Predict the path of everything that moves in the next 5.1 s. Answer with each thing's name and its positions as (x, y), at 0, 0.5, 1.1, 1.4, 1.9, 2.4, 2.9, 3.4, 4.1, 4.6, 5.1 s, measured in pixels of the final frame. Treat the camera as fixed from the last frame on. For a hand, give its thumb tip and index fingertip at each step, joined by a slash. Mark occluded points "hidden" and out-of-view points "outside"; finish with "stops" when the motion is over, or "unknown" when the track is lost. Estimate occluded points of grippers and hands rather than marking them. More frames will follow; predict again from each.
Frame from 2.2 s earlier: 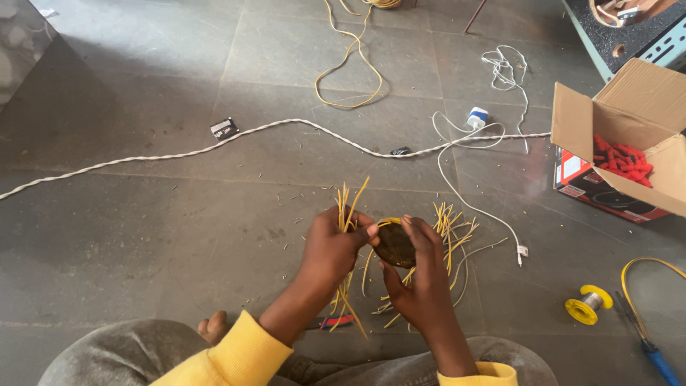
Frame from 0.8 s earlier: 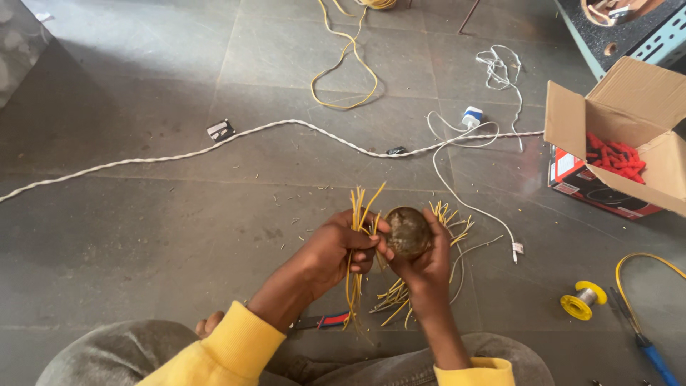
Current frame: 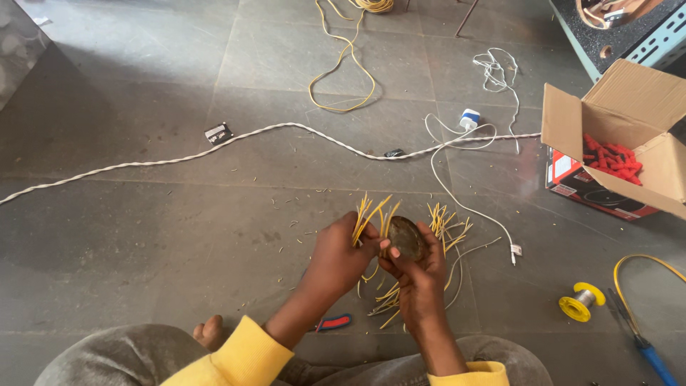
bunch of short yellow wires: (360, 236) (345, 228) (367, 223) (364, 222) (355, 228) (353, 229) (356, 231) (356, 229) (353, 233) (354, 229) (364, 231)
left hand: (384, 241)/(366, 238) (360, 219)/(350, 224) (375, 225)/(364, 224) (378, 223)/(364, 226) (378, 223)/(359, 236) (381, 224)/(369, 228) (384, 224)/(372, 230) (387, 220)/(376, 227) (371, 220)/(370, 217) (375, 219)/(372, 217) (386, 232)/(387, 225)
right hand: (396, 251)/(418, 224) (388, 252)/(415, 224) (403, 251)/(428, 225) (398, 251)/(436, 219) (380, 258)/(424, 218) (383, 257)/(428, 220) (376, 260)/(418, 223) (390, 255)/(438, 219) (386, 260)/(410, 226) (384, 258)/(412, 224) (394, 253)/(421, 222)

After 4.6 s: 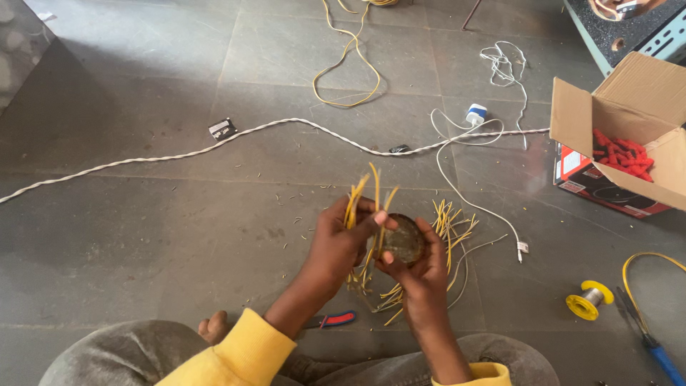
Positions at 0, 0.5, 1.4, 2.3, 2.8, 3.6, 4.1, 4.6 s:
round tin of soldering flux: (400, 239) (410, 237) (404, 236) (479, 216) (492, 216) (558, 221) (544, 218) (546, 221)
bunch of short yellow wires: (358, 227) (366, 228) (336, 225) (313, 217) (201, 199) (186, 235) stops
small bunch of short yellow wires: hidden hidden hidden hidden hidden hidden (423, 225) (436, 220)
left hand: (379, 217)/(375, 214) (390, 229)/(391, 222) (346, 191)/(354, 213) (340, 201)/(329, 201) (233, 194)/(225, 178) (430, 211)/(413, 205) (438, 211)/(428, 210) (464, 208)/(443, 206)
right hand: (388, 255)/(416, 221) (398, 250)/(425, 219) (391, 250)/(422, 219) (471, 224)/(497, 210) (490, 223)/(505, 215) (557, 220)/(570, 222) (539, 217)/(557, 218) (540, 220)/(557, 220)

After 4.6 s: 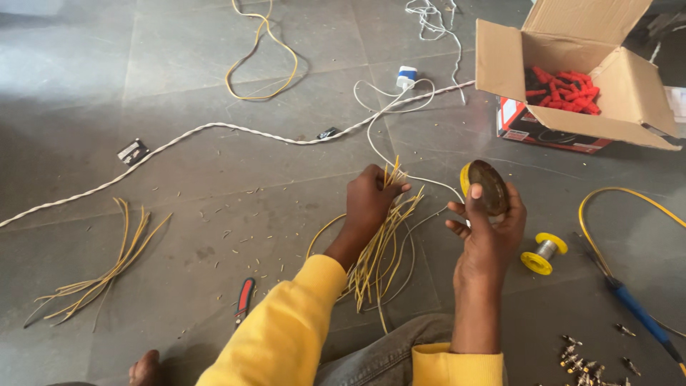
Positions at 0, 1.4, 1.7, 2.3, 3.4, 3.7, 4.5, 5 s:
round tin of soldering flux: (486, 188) hidden hidden (296, 257) (290, 261) (282, 265) (293, 256) (293, 257)
small bunch of short yellow wires: (383, 204) (340, 169) (269, 221) (243, 256) (252, 259) stops
left hand: (408, 186)/(388, 187) (341, 167)/(348, 161) (277, 228)/(275, 218) (260, 249)/(267, 245) (269, 252)/(274, 251) (268, 249)/(276, 246) (268, 249)/(267, 245) (256, 243)/(265, 254)
right hand: (474, 189)/(501, 183) (352, 192)/(372, 172) unknown

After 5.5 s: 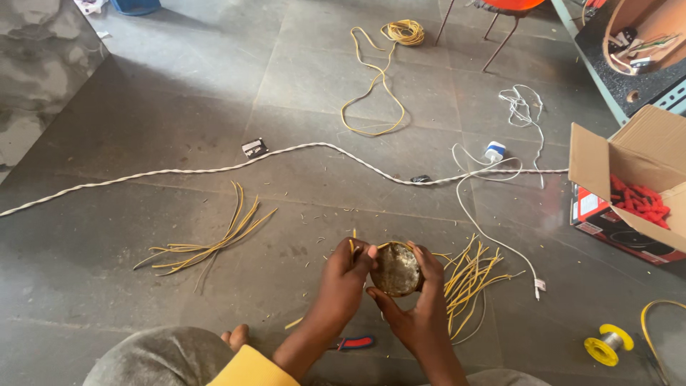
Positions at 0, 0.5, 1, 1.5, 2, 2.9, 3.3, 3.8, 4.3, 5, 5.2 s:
round tin of soldering flux: (394, 269) (401, 268) (392, 274) (394, 274) (414, 266) (434, 256) (416, 261) (392, 272) (393, 273) (411, 266) (410, 268)
small bunch of short yellow wires: (352, 259) (350, 264) (349, 264) (348, 268) (364, 274) (374, 282) (372, 278) (361, 276) (361, 274) (369, 287) (371, 288)
left hand: (373, 250)/(372, 258) (379, 256)/(378, 260) (379, 260)/(374, 264) (380, 259)/(375, 265) (382, 266)/(390, 268) (380, 257)/(385, 269) (391, 265)/(389, 276) (379, 258)/(377, 271) (380, 261)/(375, 267) (371, 266)/(404, 275) (378, 268)/(398, 293)
right hand: (371, 291)/(416, 246) (374, 291)/(419, 244) (368, 296)/(415, 253) (370, 296)/(414, 254) (387, 286)/(439, 245) (406, 274)/(459, 238) (390, 283)/(439, 244) (375, 293)/(408, 260) (373, 293)/(410, 257) (394, 283)/(432, 251) (391, 286)/(431, 254)

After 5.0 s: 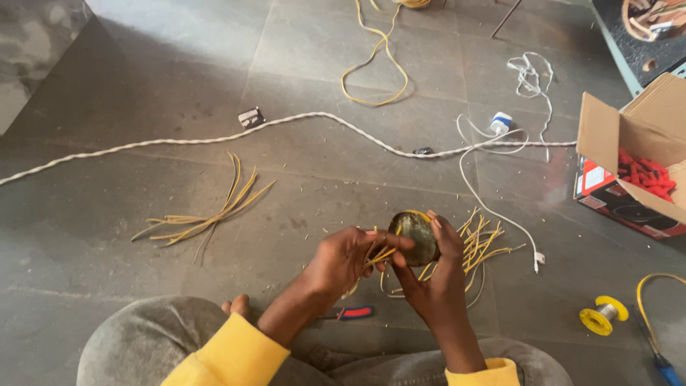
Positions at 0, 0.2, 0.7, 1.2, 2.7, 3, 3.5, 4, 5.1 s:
round tin of soldering flux: (414, 238) (413, 240) (393, 249) (397, 244) (520, 225) (592, 235) (582, 225) (584, 229) (526, 217)
small bunch of short yellow wires: (370, 259) (372, 260) (365, 244) (357, 243) hidden hidden hidden hidden hidden
bunch of yellow and grey wires: hidden hidden hidden hidden hidden hidden hidden (445, 232) (416, 203)
left hand: (372, 238)/(406, 248) (380, 239)/(400, 265) (375, 245)/(369, 255) (377, 246)/(371, 251) (272, 178)/(259, 143) (375, 230)/(375, 208) (460, 212)/(452, 199) (451, 223)/(442, 212) (449, 189)/(442, 192)
right hand: (395, 255)/(435, 223) (393, 258)/(435, 225) (381, 266)/(405, 238) (380, 264)/(413, 228) (480, 237)/(549, 220) (560, 230)/(627, 238) (560, 221)/(612, 229) (558, 222)/(615, 236) (497, 222)/(555, 208)

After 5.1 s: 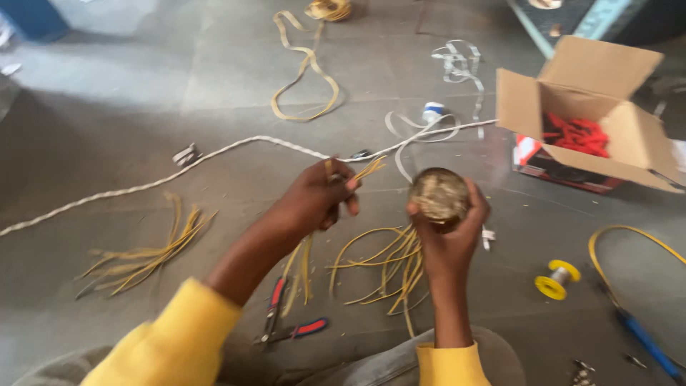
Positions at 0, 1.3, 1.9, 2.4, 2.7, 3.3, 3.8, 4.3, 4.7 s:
round tin of soldering flux: (439, 197) (323, 242) (318, 244) (334, 239) (341, 241) (326, 249) stops
bunch of yellow and grey wires: (327, 204) (278, 247) (283, 249) (284, 256) (285, 249) (266, 237) (265, 242) (269, 247) (273, 247)
left hand: (355, 184)/(352, 187) (298, 238)/(297, 238) (301, 233)/(306, 236) (303, 238)/(309, 243) (304, 239)/(307, 240) (283, 236)/(280, 222) (290, 230)/(284, 226) (291, 236)/(293, 243) (296, 240)/(296, 249)
right hand: (411, 207)/(466, 183) (306, 267)/(336, 221) (302, 269)/(329, 225) (313, 265)/(351, 217) (320, 272)/(363, 217) (305, 280)/(346, 220) stops

